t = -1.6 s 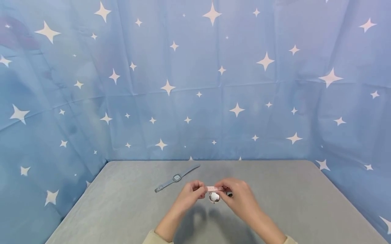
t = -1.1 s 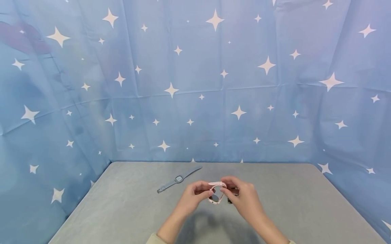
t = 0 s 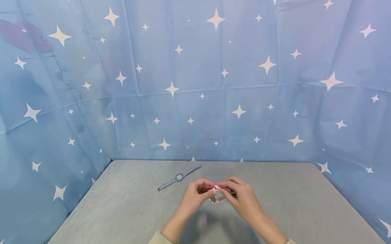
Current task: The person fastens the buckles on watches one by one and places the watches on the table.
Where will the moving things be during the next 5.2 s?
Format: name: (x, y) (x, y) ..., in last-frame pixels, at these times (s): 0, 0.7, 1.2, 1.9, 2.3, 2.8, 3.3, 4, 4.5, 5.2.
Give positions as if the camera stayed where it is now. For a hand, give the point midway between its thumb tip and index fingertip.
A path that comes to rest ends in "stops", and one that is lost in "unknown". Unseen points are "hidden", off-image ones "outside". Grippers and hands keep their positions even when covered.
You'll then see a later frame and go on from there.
pink wristwatch: (217, 194) (217, 195) (218, 196) (218, 198) (218, 200) (218, 202) (214, 198) (213, 196) (215, 195) (220, 191)
right hand: (222, 189) (224, 193) (225, 196) (226, 195) (227, 197) (224, 195) (223, 193) (221, 194) (222, 193) (228, 187)

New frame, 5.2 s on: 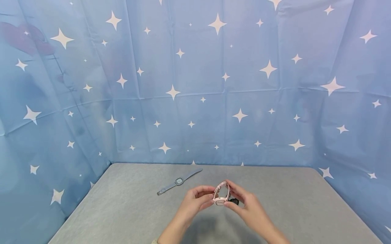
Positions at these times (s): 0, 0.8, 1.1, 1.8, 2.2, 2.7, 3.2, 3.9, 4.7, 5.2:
pink wristwatch: (221, 195) (223, 197) (223, 198) (219, 191) (216, 186) (215, 193) (213, 200) stops
left hand: (220, 192) (223, 194) (221, 196) (219, 189) (217, 186) (216, 191) (214, 198) stops
right hand: (229, 192) (232, 192) (231, 194) (227, 188) (225, 185) (221, 192) (224, 202) (223, 202) (224, 201) (222, 198)

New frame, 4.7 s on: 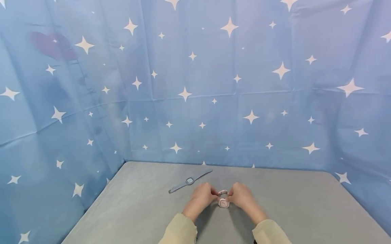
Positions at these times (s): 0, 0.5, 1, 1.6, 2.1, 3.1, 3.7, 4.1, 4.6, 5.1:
blue wristwatch: (190, 181) (190, 181) (190, 181) (188, 182) (192, 182) (200, 181) (209, 179) (218, 177) (229, 180) (234, 186)
left hand: (224, 198) (224, 198) (206, 186) (187, 185) (189, 187) (199, 183) (205, 179) (212, 178) (220, 178) (226, 185)
right hand: (234, 202) (233, 199) (229, 192) (228, 192) (226, 193) (226, 195) (226, 195) (226, 192) (229, 182) (237, 177)

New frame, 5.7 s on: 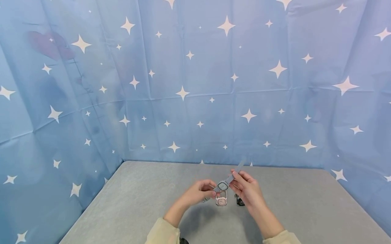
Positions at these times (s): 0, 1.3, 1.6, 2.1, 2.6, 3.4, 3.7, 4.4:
left hand: (222, 192) (219, 185) (214, 180) (208, 177) (206, 174) (210, 174) (212, 175) (215, 178)
right hand: (239, 174) (231, 171) (231, 171) (232, 172) (231, 175) (226, 181) stops

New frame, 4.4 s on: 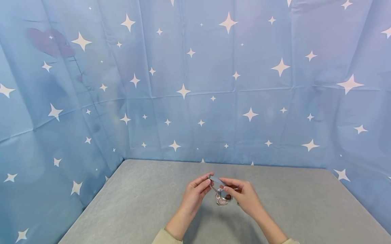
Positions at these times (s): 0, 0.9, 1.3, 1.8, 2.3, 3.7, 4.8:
blue wristwatch: (220, 189) (220, 192) (218, 196) (216, 200) (216, 197) (219, 200) (217, 201)
left hand: (216, 177) (222, 181) (226, 185) (229, 191) (227, 196) stops
right hand: (226, 183) (227, 186) (225, 185) (227, 190) (231, 191) stops

